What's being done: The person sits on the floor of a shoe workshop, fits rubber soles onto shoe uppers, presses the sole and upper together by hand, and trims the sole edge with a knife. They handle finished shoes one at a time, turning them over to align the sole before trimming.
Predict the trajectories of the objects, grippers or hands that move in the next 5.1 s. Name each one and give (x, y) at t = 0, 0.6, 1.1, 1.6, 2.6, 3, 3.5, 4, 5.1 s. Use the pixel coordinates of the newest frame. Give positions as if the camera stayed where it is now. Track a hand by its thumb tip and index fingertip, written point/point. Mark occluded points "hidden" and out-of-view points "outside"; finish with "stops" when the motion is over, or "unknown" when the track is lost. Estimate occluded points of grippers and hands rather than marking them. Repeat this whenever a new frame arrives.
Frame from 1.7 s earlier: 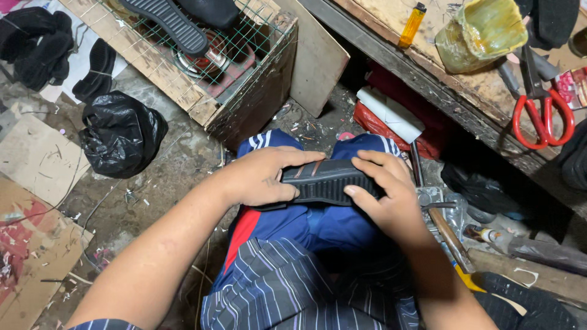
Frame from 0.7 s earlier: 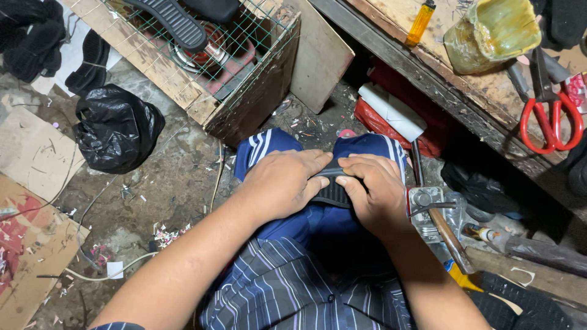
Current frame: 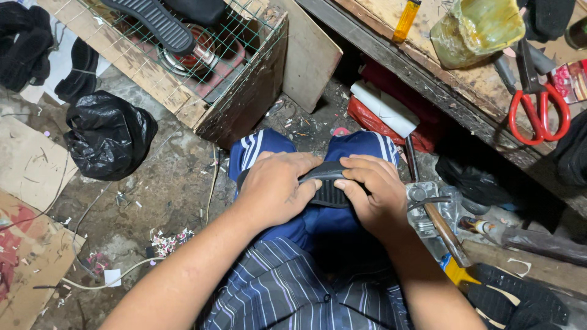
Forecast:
black strap shoe with brown trim on a wooden last: (316, 184) (313, 187) (316, 185) (317, 192) (323, 194) (324, 197) (322, 197) (318, 199) (324, 184)
left hand: (317, 187)/(319, 163) (336, 201)/(338, 167) (334, 197)/(335, 166) (342, 195)/(340, 171) (356, 200)/(341, 176) (354, 206)/(341, 181) (355, 204)/(344, 178) (365, 211)/(361, 186) (286, 202)/(268, 145)
right hand: (338, 182)/(347, 174) (337, 194)/(351, 179) (352, 188)/(361, 179) (356, 200)/(369, 178) (368, 204)/(380, 190) (369, 206)/(393, 195) (375, 208)/(389, 199) (373, 210)/(393, 196) (389, 184)/(385, 167)

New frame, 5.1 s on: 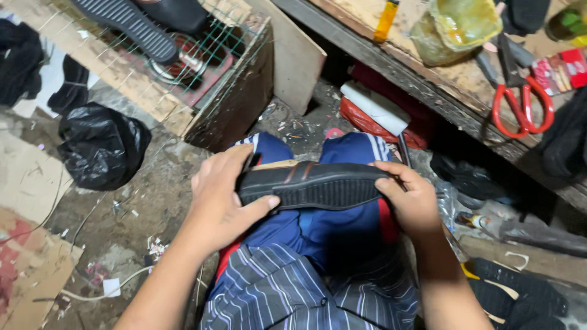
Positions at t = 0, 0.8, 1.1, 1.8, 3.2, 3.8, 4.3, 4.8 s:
black strap shoe with brown trim on a wooden last: (314, 185) (309, 180) (309, 180) (306, 173) (306, 160) (310, 159) stops
cobbler's hammer with wooden handle: (449, 238) (449, 238) (449, 238) (449, 238) (441, 227) (526, 234) (355, 184) (449, 180)
left hand: (275, 205)/(254, 150) (271, 201)/(261, 170) (272, 197)/(259, 171) (270, 187)/(257, 164) (260, 149)/(260, 145) (265, 146)/(266, 144) stops
right hand: (379, 182)/(375, 166) (284, 196)/(284, 180) (282, 193)/(286, 182) (290, 185)/(296, 171) (440, 241)/(451, 235) (405, 238)/(409, 207) (358, 213)/(371, 201) (409, 227)/(410, 219)

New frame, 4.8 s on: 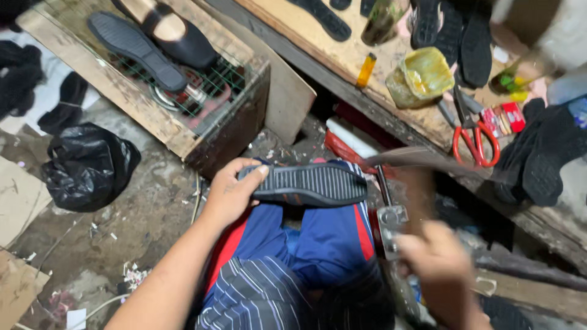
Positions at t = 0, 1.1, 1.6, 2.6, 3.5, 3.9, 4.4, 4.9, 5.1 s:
black strap shoe with brown trim on a wooden last: (303, 184) (302, 183) (294, 208) (292, 228) (270, 222) stops
cobbler's hammer with wooden handle: (420, 202) (342, 190) (455, 251) (358, 220) (329, 212) (327, 199) (318, 183) (334, 186) (330, 192)
left hand: (265, 171)/(265, 170) (252, 162)/(260, 167) (259, 238)/(269, 178) (271, 193)/(274, 176) (246, 188)/(262, 162) (253, 187)/(264, 163) (270, 186)/(273, 169) (265, 187)/(275, 169) (271, 189)/(273, 172)
right hand: (389, 245)/(389, 238) (338, 227)/(339, 225) (448, 227)/(436, 229) (339, 215)/(342, 230) (305, 213)/(313, 228) (307, 195)/(311, 208) (292, 203)/(304, 196) (310, 189)/(313, 192) (300, 185)/(308, 185)

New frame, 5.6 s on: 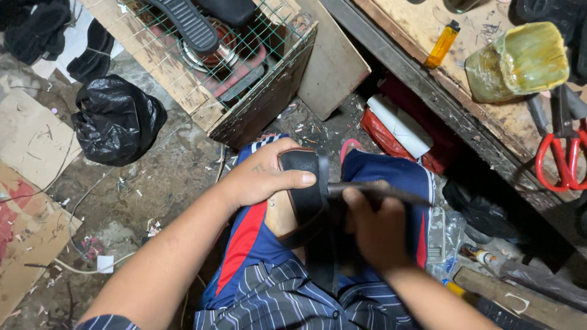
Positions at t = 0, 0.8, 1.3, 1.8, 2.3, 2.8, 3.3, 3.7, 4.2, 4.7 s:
black strap shoe with brown trim on a wooden last: (307, 216) (306, 214) (304, 194) (309, 195) (310, 187) (322, 206) (322, 214) (313, 199) (314, 216) (310, 215)
cobbler's hammer with wooden handle: (376, 202) (386, 170) (409, 229) (421, 236) (408, 266) (434, 282) (430, 288) (427, 276) (456, 281) (453, 280)
left hand: (310, 181)/(311, 159) (316, 188)/(312, 154) (323, 230)/(311, 158) (330, 221)/(313, 165) (324, 217)/(306, 157) (331, 236)/(322, 179) (326, 248)/(328, 197) (324, 231)/(311, 168) (322, 253)/(317, 194) (326, 263)/(334, 218)
right hand: (350, 192)/(351, 196) (358, 165)/(362, 170) (391, 222)/(395, 225) (362, 216)/(377, 220) (352, 226)/(382, 242) (373, 259)/(412, 273) (382, 281)/(398, 280) (375, 251)/(411, 263) (372, 259)/(395, 256) (393, 280)/(403, 267)

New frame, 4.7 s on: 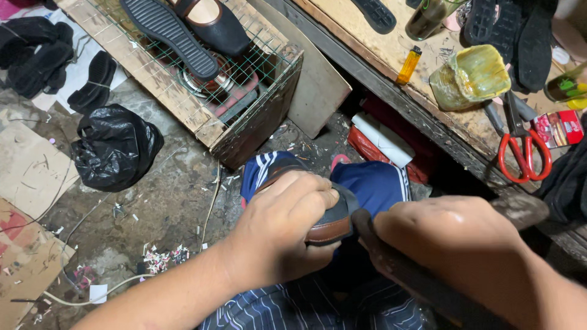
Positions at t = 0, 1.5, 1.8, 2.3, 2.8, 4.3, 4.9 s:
black strap shoe with brown trim on a wooden last: (312, 204) (329, 187) (329, 184) (332, 177) (311, 195) (271, 173) (293, 180)
cobbler's hammer with wooden handle: (436, 252) (395, 265) (392, 263) (385, 260) (388, 281) (362, 207) (373, 227)
left hand: (328, 247)/(332, 202) (320, 191)/(337, 184) (320, 189)/(336, 183) (324, 184)/(341, 179) (293, 209)/(324, 200) (265, 197)/(278, 177) (296, 237)/(307, 195)
right hand: (387, 259)/(394, 247) (360, 252)/(384, 260) (359, 249)/(381, 257) (355, 244)/(367, 247) (339, 279)/(366, 279) (326, 215)/(340, 220) (338, 248)/(354, 224)

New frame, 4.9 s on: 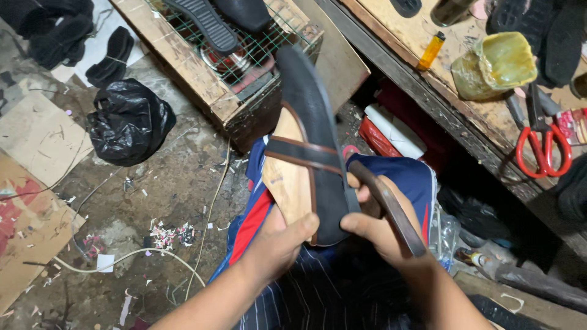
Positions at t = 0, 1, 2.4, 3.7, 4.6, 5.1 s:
black strap shoe with brown trim on a wooden last: (307, 154) (340, 207) (346, 215) (340, 198) (313, 207) (305, 210)
cobbler's hammer with wooden handle: (385, 206) (397, 245) (418, 280) (403, 266) (405, 261) (377, 227)
left hand: (308, 208)/(320, 171) (330, 166)/(350, 178) (332, 229)/(329, 215) (333, 209)/(340, 200) (292, 132)/(317, 140) (287, 135)/(300, 133)
right hand: (348, 224)/(366, 202) (367, 239)/(370, 243) (382, 274)/(393, 275) (366, 254)/(383, 260) (370, 258)/(374, 253) (344, 227)/(350, 226)

